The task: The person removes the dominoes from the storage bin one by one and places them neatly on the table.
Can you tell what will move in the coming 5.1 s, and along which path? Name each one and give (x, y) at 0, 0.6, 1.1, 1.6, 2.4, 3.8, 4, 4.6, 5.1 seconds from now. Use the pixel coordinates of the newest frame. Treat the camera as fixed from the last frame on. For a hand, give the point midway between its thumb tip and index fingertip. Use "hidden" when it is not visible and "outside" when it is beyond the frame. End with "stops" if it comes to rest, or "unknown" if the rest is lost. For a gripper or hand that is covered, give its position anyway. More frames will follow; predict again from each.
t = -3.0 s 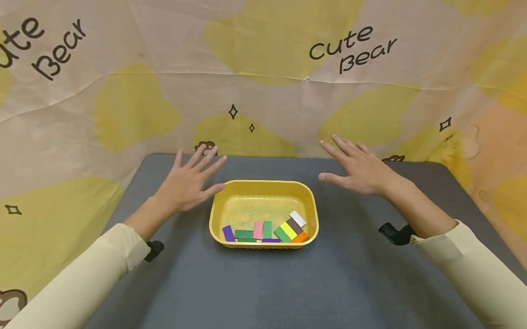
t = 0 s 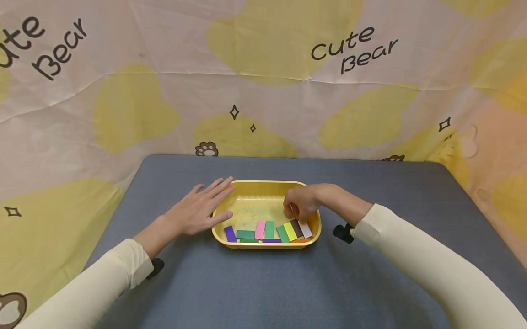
white domino: (306, 229) (302, 235) (301, 235) (300, 234) (306, 196) (327, 172) (329, 174) stops
right hand: (294, 222) (293, 228) (293, 228) (292, 228) (303, 191) (328, 169) stops

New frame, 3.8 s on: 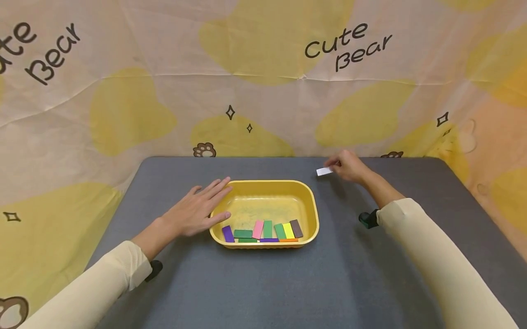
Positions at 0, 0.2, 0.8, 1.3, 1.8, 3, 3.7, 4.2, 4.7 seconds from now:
right hand: (325, 167) (327, 169) (327, 172) (327, 171) (328, 173) (325, 164) (285, 186) (282, 212) (285, 218)

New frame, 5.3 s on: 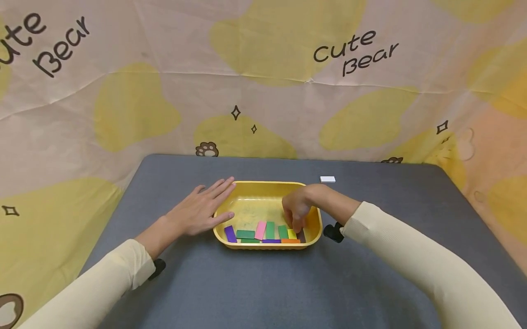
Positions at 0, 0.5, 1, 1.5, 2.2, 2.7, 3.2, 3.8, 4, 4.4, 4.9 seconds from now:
brown domino: (301, 235) (302, 235) (301, 235) (302, 224) (321, 184) (335, 162) (344, 162) (346, 174) stops
right hand: (295, 232) (295, 232) (297, 231) (299, 217) (320, 177) (335, 157) (345, 158) (350, 171) (350, 174) stops

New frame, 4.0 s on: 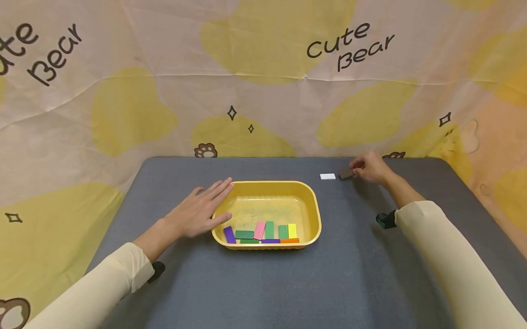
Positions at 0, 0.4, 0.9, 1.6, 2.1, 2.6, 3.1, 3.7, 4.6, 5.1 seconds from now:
right hand: (350, 171) (350, 173) (349, 173) (352, 175) (352, 168) (324, 162) (292, 189) (285, 220) (282, 229) (282, 230)

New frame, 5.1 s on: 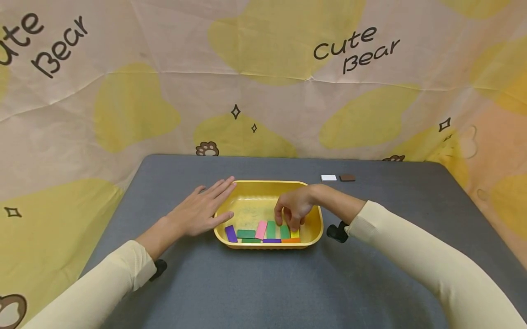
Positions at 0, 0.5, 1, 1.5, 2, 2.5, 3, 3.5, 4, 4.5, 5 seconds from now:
yellow domino: (295, 233) (295, 232) (296, 212) (306, 179) (317, 169) (325, 180) (332, 184) stops
right hand: (285, 230) (288, 231) (291, 206) (304, 174) (317, 164) (327, 176) (334, 181) (332, 182) (335, 184) (335, 185) (333, 177)

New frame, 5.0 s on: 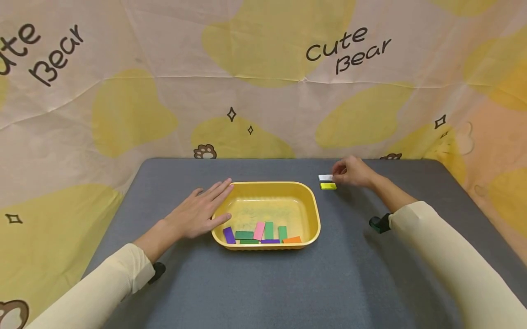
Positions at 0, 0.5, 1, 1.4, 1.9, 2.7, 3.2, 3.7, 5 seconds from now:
orange domino: (292, 240) (292, 240) (292, 240) (292, 240) (290, 241) hidden hidden (294, 241) (321, 177)
right hand: (329, 177) (300, 182) (287, 215) (286, 228) (286, 238) (287, 244) (290, 244) (295, 242) (319, 175)

